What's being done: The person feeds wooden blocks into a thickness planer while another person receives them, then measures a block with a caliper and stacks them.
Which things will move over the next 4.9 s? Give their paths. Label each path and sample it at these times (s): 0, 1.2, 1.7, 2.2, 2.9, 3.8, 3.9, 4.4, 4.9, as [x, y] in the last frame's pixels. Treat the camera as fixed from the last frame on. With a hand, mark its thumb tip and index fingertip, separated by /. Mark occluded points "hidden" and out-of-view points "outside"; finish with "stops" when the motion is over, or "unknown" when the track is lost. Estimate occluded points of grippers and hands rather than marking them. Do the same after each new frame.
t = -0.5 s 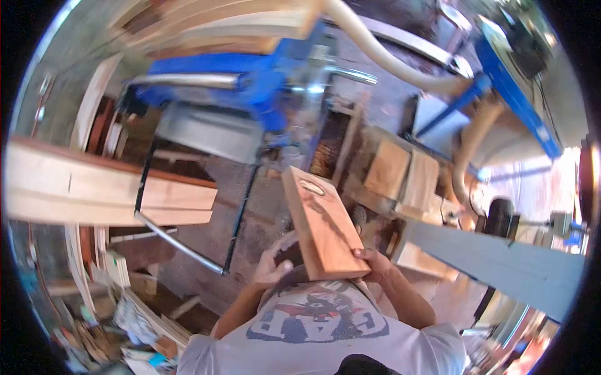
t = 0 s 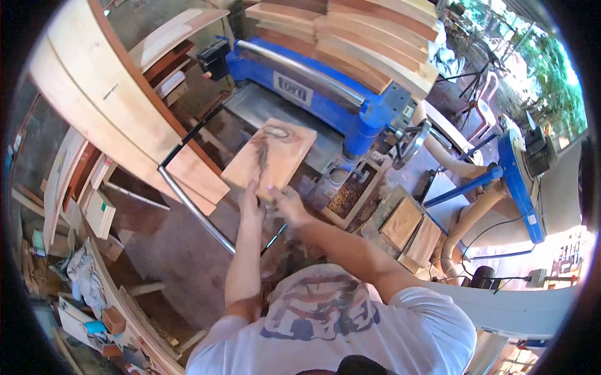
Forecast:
wooden block with a dark knot: [270, 157] [291, 116] [299, 117] hidden hidden hidden hidden hidden hidden
plain light wooden block: [423, 242] [423, 242] [423, 242] [426, 240] [433, 245] [274, 181] [260, 168] [275, 129] [284, 118]
left hand: [258, 178]/[257, 173] [273, 118]/[259, 131] [276, 143]/[271, 146] [321, 260]/[313, 241] [371, 253]/[366, 239] [253, 213]/[252, 205] [240, 195]/[241, 187] [250, 136]/[250, 137] [259, 117]/[248, 128]
right hand: [273, 187]/[272, 193] [382, 213]/[393, 208] [384, 279]/[392, 283] [416, 254]/[431, 260] [430, 259]/[427, 260] [308, 245]/[307, 236] [310, 240]/[310, 233] [345, 248]/[354, 241] [364, 242]/[370, 243]

